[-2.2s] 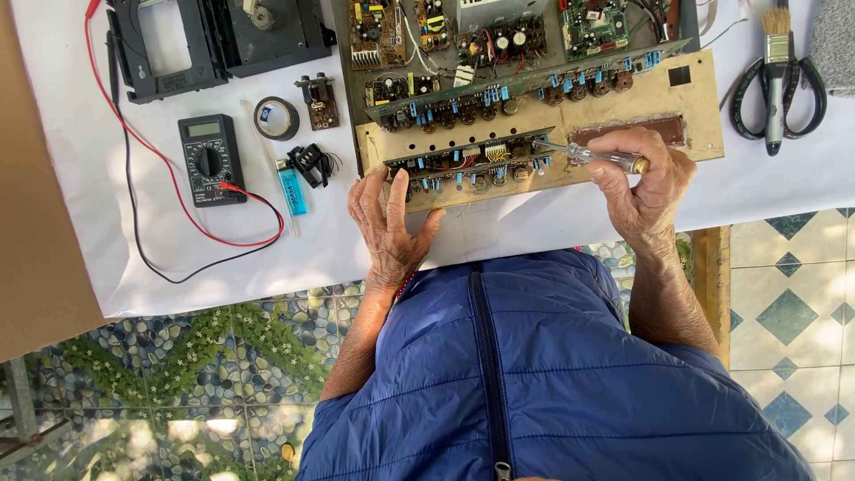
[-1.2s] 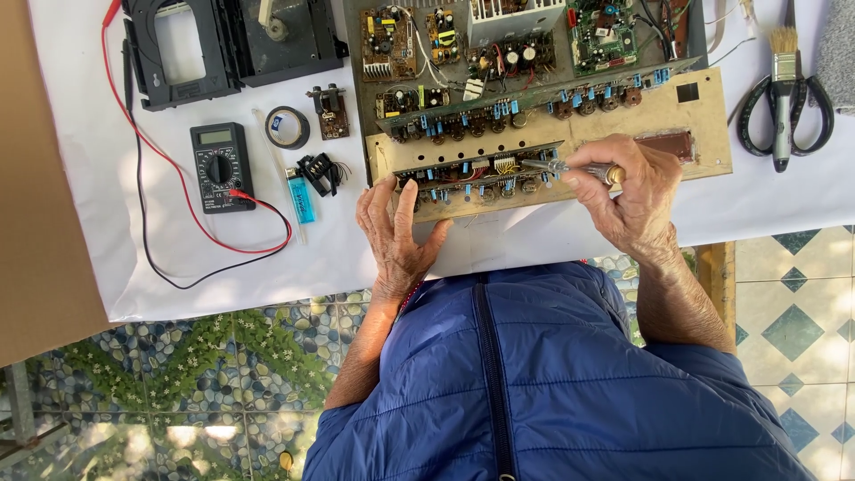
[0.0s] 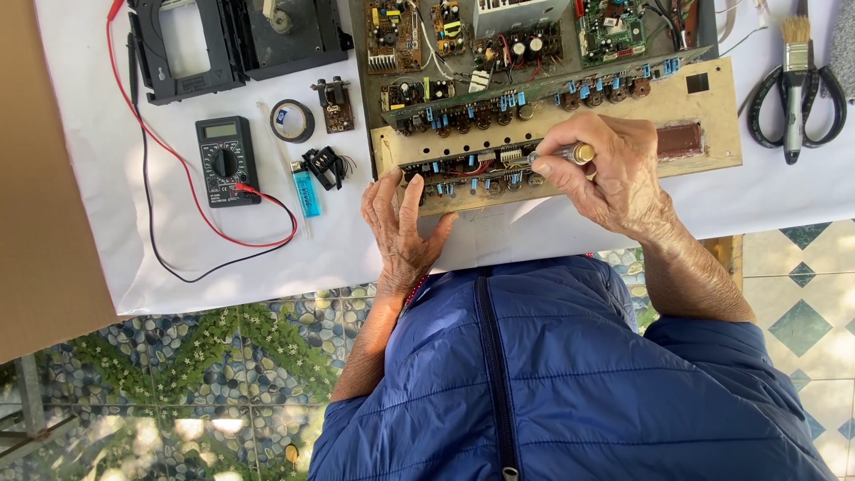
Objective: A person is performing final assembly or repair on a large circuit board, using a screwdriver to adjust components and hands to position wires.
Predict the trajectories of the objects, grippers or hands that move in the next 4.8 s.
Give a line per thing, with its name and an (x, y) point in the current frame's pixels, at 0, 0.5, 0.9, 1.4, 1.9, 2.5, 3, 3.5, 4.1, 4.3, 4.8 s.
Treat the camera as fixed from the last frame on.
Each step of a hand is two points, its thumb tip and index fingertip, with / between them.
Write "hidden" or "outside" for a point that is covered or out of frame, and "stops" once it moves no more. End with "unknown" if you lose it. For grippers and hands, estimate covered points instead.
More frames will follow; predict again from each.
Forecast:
clear screwdriver with gold cap: (561, 156) (521, 165) (523, 153) (536, 150) (519, 150) (505, 155) (487, 163) (481, 161) (489, 159) (489, 163) (476, 151)
right hand: (537, 153)/(541, 143) (504, 169)/(508, 161) (501, 157)/(509, 142) (507, 147)/(516, 138) (497, 151)/(507, 149) (486, 162)/(491, 153) (467, 175)/(478, 164) (468, 167)/(483, 160) (449, 165)/(483, 159) (467, 180)/(478, 161) (449, 164)/(466, 150)

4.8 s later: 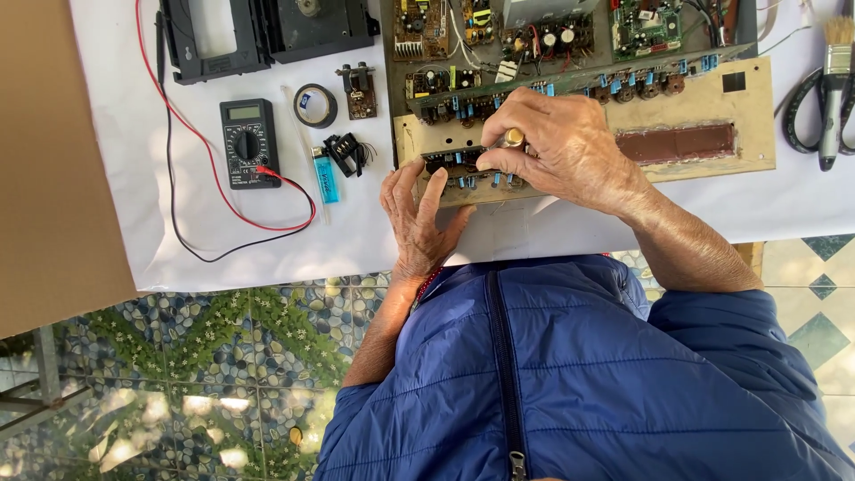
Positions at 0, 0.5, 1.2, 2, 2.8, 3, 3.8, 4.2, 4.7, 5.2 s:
clear screwdriver with gold cap: (502, 143) (491, 148) (486, 145) (477, 144) (463, 144) (453, 146) (460, 152) (456, 167) (453, 151) (449, 142)
right hand: (474, 155)/(492, 142) (467, 159)/(478, 146) (453, 158)/(470, 145) (449, 154)/(463, 145) (432, 168)/(449, 145) (430, 161)/(443, 152) (437, 167)/(448, 157) (438, 183)/(445, 171) (439, 171)/(447, 159) (430, 164)/(444, 151)

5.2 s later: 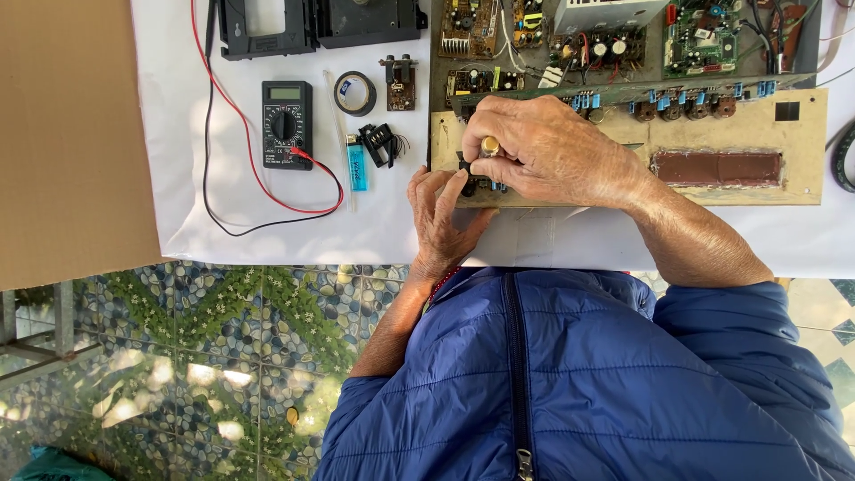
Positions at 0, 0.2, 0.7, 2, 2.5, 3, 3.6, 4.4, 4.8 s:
clear screwdriver with gold cap: (486, 148) (481, 151) (490, 135) (474, 155) (501, 140) (509, 149) (507, 151) (496, 166) (495, 162)
right hand: (464, 167)/(480, 157) (462, 166)/(474, 158) (471, 152)/(477, 145) (451, 167)/(472, 163) (479, 142)/(485, 146) (493, 156)/(494, 152) (499, 155)/(499, 142) (489, 169)/(488, 156) (484, 167)/(483, 154)

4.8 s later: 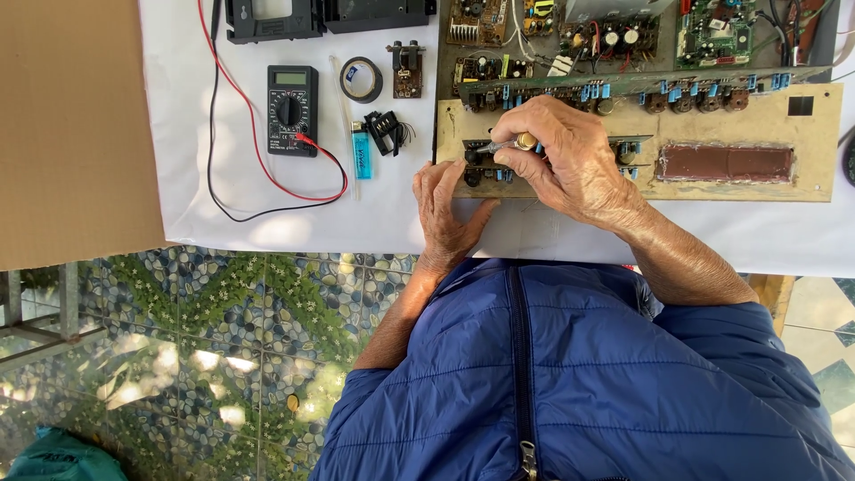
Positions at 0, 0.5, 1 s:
clear screwdriver with gold cap: (505, 144) (497, 154) (478, 158)
right hand: (494, 149)/(493, 136) (477, 159)/(479, 148) (459, 168)/(469, 158)

